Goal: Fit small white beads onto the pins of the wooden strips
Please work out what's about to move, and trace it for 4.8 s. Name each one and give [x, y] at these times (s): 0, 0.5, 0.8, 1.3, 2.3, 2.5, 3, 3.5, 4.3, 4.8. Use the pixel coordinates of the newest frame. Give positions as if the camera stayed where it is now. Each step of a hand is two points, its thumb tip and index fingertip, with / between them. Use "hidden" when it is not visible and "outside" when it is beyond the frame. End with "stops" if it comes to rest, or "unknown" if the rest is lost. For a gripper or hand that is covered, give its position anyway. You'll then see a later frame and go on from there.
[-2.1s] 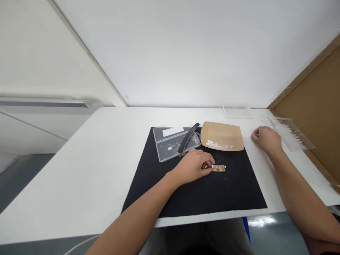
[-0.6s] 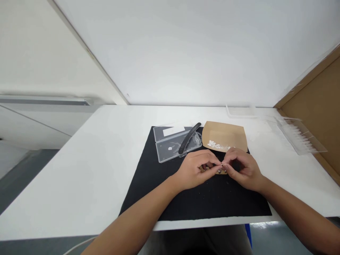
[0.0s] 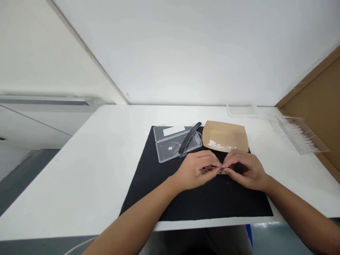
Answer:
small white bead: [222, 166] [224, 167] [232, 159] [230, 166] [221, 165] [221, 166] [220, 165] [220, 166] [220, 165] hidden
left hand: [221, 169]/[223, 170] [222, 170]/[223, 169] [227, 175]/[224, 165] [229, 173]/[224, 169] [218, 170]/[217, 169] stops
right hand: [226, 170]/[224, 168] [229, 167]/[227, 169] [236, 161]/[234, 161] [233, 166]/[233, 166] [225, 165]/[225, 167] [225, 166]/[223, 166] [224, 164]/[224, 165] [223, 164]/[223, 165] [223, 166]/[222, 165] [223, 163]/[222, 164]

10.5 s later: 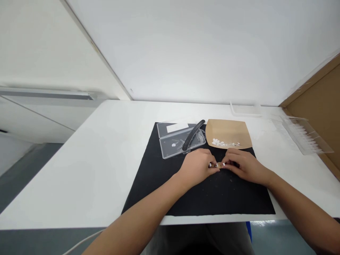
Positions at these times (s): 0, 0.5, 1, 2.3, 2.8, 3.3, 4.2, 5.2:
right hand: [224, 165]/[223, 166] [224, 164]/[223, 166] [222, 172]/[219, 166] stops

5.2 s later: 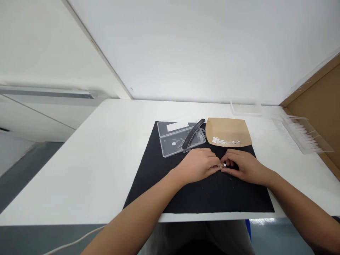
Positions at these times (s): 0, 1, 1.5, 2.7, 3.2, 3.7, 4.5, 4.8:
left hand: [221, 168]/[218, 168] [210, 143]/[208, 144] [210, 143]/[207, 144] [212, 145]/[208, 146] [212, 148]/[211, 145] [213, 157]/[210, 157] [226, 158]/[220, 160] [227, 160]/[224, 161]
right hand: [223, 169]/[223, 165] [229, 168]/[227, 165] [223, 174]/[212, 165] [217, 168]/[217, 169] [218, 166]/[219, 168] [218, 167]/[218, 169] [224, 161]/[224, 157] [223, 164]/[225, 165]

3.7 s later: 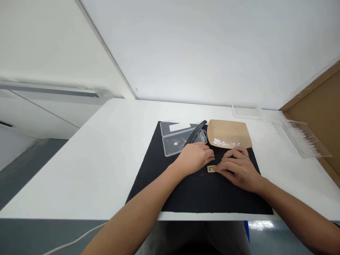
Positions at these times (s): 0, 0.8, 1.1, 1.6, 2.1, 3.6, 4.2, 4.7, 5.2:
left hand: [214, 158]/[211, 158] [226, 159]/[221, 161] [228, 161]/[224, 162] [226, 157]/[225, 160] [224, 155]/[226, 161] [231, 164]/[225, 169] [229, 165]/[226, 164] [228, 165]/[226, 166] [229, 166]/[226, 170]
right hand: [219, 167]/[219, 170] [225, 162]/[225, 158] [224, 165]/[226, 167] [228, 162]/[226, 165] [228, 162]/[225, 164] [231, 163]/[227, 164] [232, 162]/[227, 162] [231, 162]/[227, 161] [231, 163]/[227, 165]

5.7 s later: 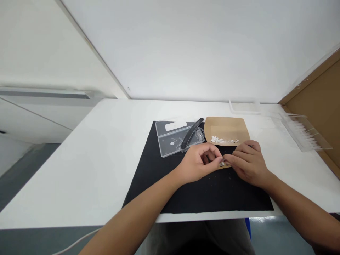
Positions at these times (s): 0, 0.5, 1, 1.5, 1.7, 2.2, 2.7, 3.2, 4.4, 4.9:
small white bead: [222, 157] [220, 158] [213, 146] hidden hidden hidden hidden hidden hidden hidden
left hand: [225, 160]/[220, 160] [220, 158]/[218, 158] [214, 148]/[210, 147] [212, 144]/[209, 145] [210, 141]/[209, 143] [209, 142]/[210, 149] [212, 147]/[212, 148] [215, 152]/[214, 151] [214, 148]/[209, 154] [211, 147]/[208, 150]

